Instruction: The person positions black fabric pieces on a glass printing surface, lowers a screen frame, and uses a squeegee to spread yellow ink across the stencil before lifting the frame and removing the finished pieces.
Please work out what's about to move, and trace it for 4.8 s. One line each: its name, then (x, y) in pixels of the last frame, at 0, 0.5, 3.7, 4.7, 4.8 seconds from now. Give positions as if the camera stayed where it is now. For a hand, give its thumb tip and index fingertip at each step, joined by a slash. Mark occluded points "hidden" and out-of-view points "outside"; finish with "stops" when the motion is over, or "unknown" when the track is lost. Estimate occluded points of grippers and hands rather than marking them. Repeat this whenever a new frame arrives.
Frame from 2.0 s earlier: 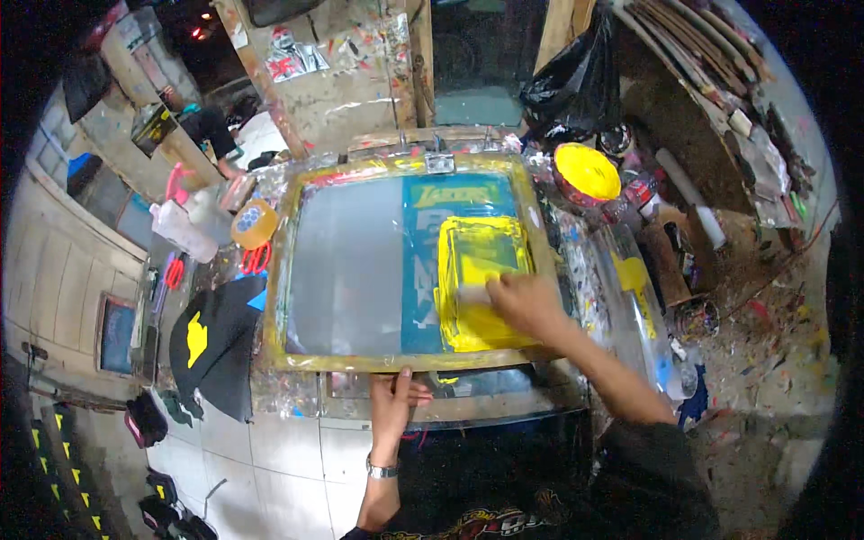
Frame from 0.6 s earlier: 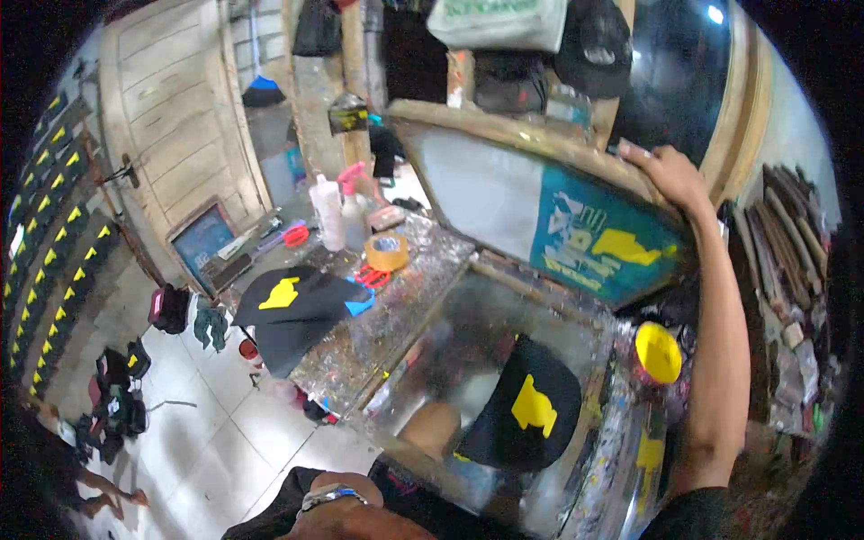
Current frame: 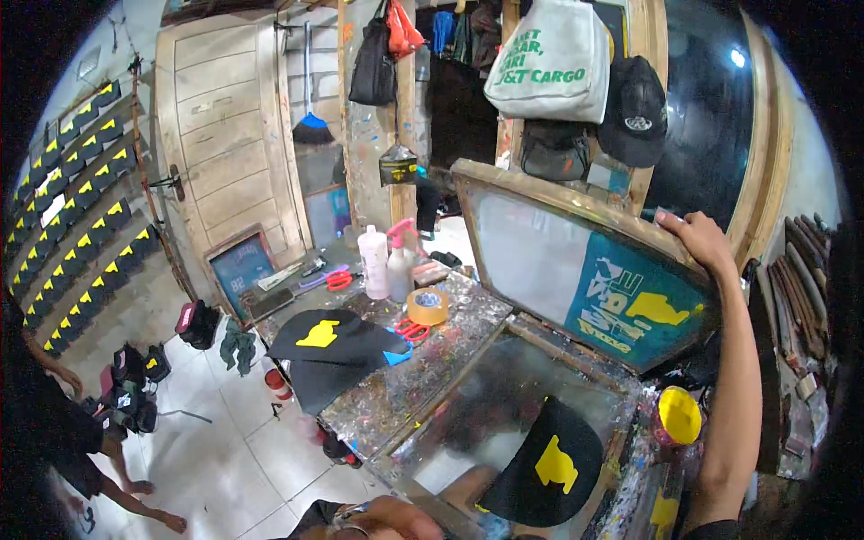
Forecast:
wooden screen printing frame: (581, 270) (572, 272) (518, 415) (512, 415) (508, 416)
small squeegee: (661, 216) (658, 218) (544, 470) (571, 426) (550, 460)
left hand: outside/(404, 520) (418, 409)/(411, 384) (446, 464)/(440, 469) (442, 474)/(432, 478) (442, 474)/(433, 480)
right hand: (660, 215)/(682, 236) (651, 217)/(677, 234) (539, 483)/(551, 477) (566, 432)/(579, 427) (552, 468)/(562, 462)

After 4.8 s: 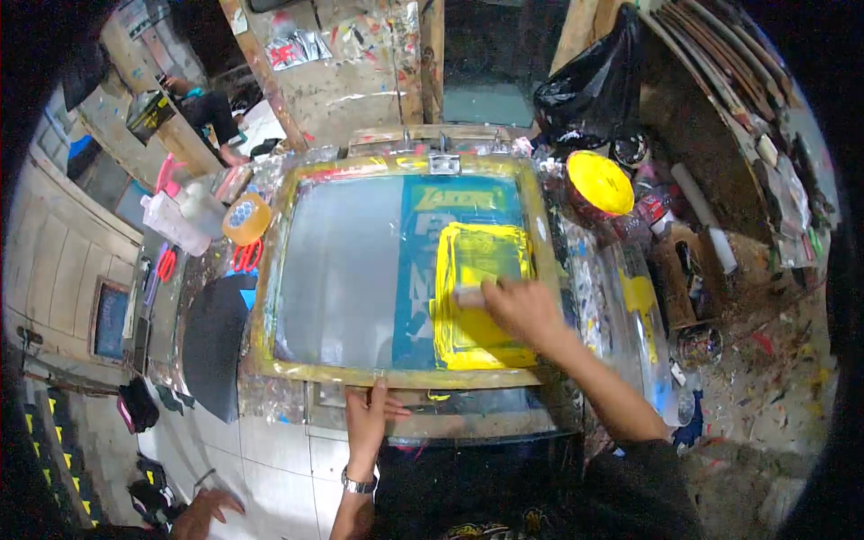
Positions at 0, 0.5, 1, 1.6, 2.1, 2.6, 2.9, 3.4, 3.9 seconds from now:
wooden screen printing frame: (402, 270) (421, 252) (424, 137) (368, 105) (383, 166) (399, 229) (408, 265) (405, 267) (407, 272)
small squeegee: (479, 296) (490, 325) (457, 26) hidden hidden hidden (478, 317) (480, 250) (477, 215)
black fabric piece: hidden hidden (447, 302) (200, 335) stops
left hand: (379, 380)/(378, 386) (337, 355)/(337, 360) (393, 271)/(377, 262) (223, 377)/(201, 376) (452, 389)/(450, 349) (435, 373)/(408, 321) (350, 359)/(336, 349) (373, 383)/(370, 384) (372, 389)/(358, 384)
right hand: (488, 303)/(495, 291) (473, 338)/(512, 314) (447, 39)/(501, 54) outside unknown

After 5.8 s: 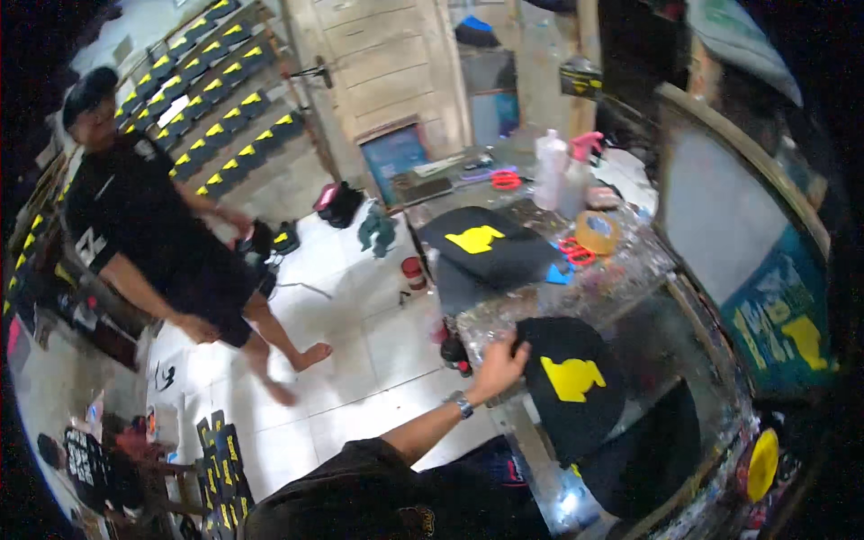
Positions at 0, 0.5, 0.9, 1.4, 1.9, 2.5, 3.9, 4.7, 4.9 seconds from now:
wooden screen printing frame: hidden hidden hidden (768, 278) (760, 272) (749, 264) (639, 384) (757, 368) (777, 356)
small squeegee: hidden hidden hidden hidden hidden hidden (666, 441) (803, 350) (824, 316)
black fabric piece: (571, 383) (577, 371) (577, 380) (532, 317) (514, 256) (514, 256) hidden hidden hidden
black fabric piece: (645, 459) (645, 459) (645, 459) (645, 459) (641, 455) (649, 455) hidden (654, 465) (632, 442)
left hand: (531, 343)/(521, 341) (546, 354)/(543, 338) (530, 347)/(528, 343) (487, 304)/(480, 299) (576, 489)/(609, 462) (580, 485)/(608, 457) (557, 417)/(548, 414) (690, 388)/(687, 350) (637, 380)/(640, 351)

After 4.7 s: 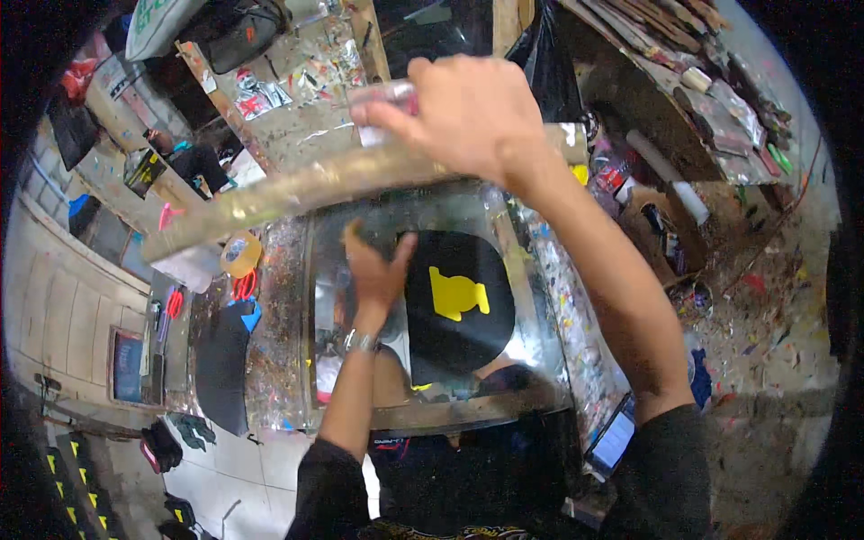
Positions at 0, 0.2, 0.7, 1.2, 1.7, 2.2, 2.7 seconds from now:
wooden screen printing frame: (365, 182) (367, 149) (334, 135) (322, 131) (372, 268) (377, 276) (382, 278)
small squeegee: (387, 103) (370, 58) (374, 41) (377, 27) (442, 299) (436, 251) (438, 219)
black fabric piece: (456, 302) (434, 308) (214, 354) stops
left hand: (392, 243)/(358, 230) (377, 282)/(350, 270) (339, 352)/(316, 321) (448, 383)/(435, 341) (349, 350)/(339, 345) (376, 387)/(376, 394) (384, 392)/(350, 347)
right hand: (367, 119)/(433, 106) (343, 79)/(421, 70) (361, 18)/(441, 33) (358, 35)/(425, 30) (433, 303)/(458, 278) (448, 267)/(448, 252) (440, 226)/(449, 215)

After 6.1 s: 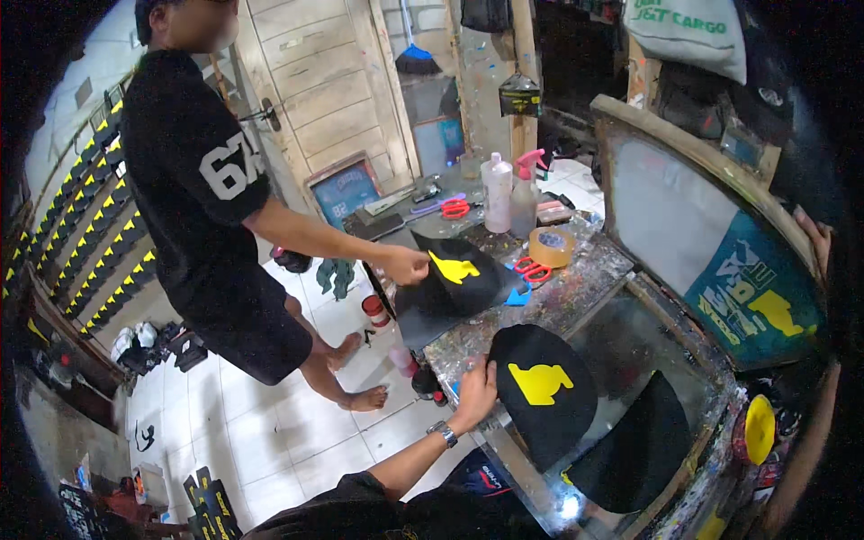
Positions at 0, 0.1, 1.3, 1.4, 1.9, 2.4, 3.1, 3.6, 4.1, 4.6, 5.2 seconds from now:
wooden screen printing frame: hidden (693, 244) (722, 254) (718, 259) (645, 372) (622, 380) (615, 389) (649, 389) (727, 314) (715, 242) (722, 242)
small squeegee: hidden hidden (798, 224) (795, 235) (666, 440) (656, 419) (661, 417) (643, 467) (773, 282) (793, 216) (793, 202)
black fabric piece: (543, 389) (531, 390) (491, 275) (491, 275) (491, 275) hidden hidden hidden hidden hidden hidden
black fabric piece: (635, 452) (635, 452) (640, 452) (637, 450) hidden hidden hidden hidden (612, 437) (429, 240) (442, 253)
left hand: (493, 362)/(489, 362) (485, 360)/(481, 357) (570, 489)/(596, 461) (572, 489)/(598, 461) (578, 396)/(564, 372) (540, 431)/(534, 430) (529, 434)/(519, 422) (540, 406)/(535, 408) (624, 384)/(622, 359) (424, 265)/(392, 247) (751, 306)/(784, 239)

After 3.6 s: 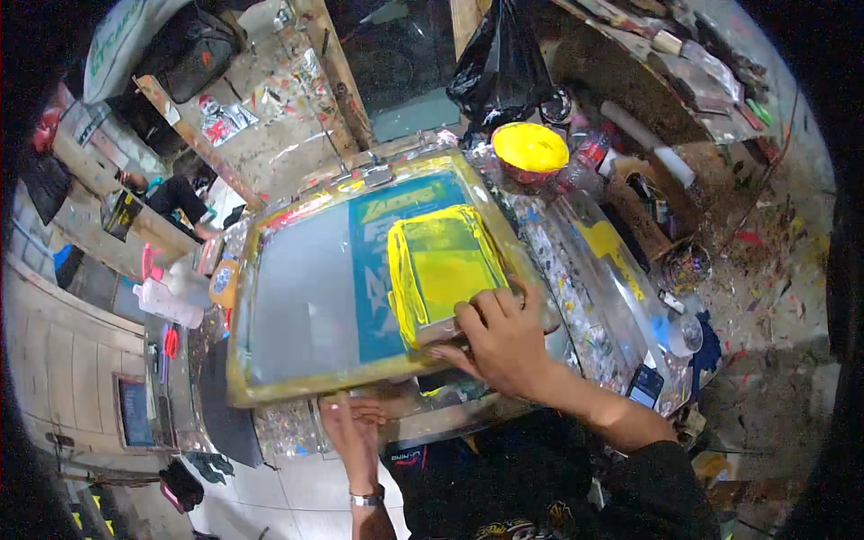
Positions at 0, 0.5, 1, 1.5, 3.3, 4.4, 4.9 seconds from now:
wooden screen printing frame: (371, 281) (314, 171) (271, 131) (283, 119) hidden (366, 292) (374, 296)
small squeegee: (445, 331) (327, 84) (320, 9) outside hidden (446, 294) (440, 316)
black fabric piece: hidden (437, 304) (178, 396) (193, 388) stops
left hand: (336, 396)/(340, 397) (379, 280)/(353, 272) (188, 422)/(166, 442) (363, 114)/(298, 42) (374, 357)/(337, 325) (383, 404)/(347, 372) (383, 407)/(336, 371)
right hand: (436, 345)/(463, 315) (305, 89)/(371, 67) (308, 16)/(365, 4) (303, 2)/outside unknown

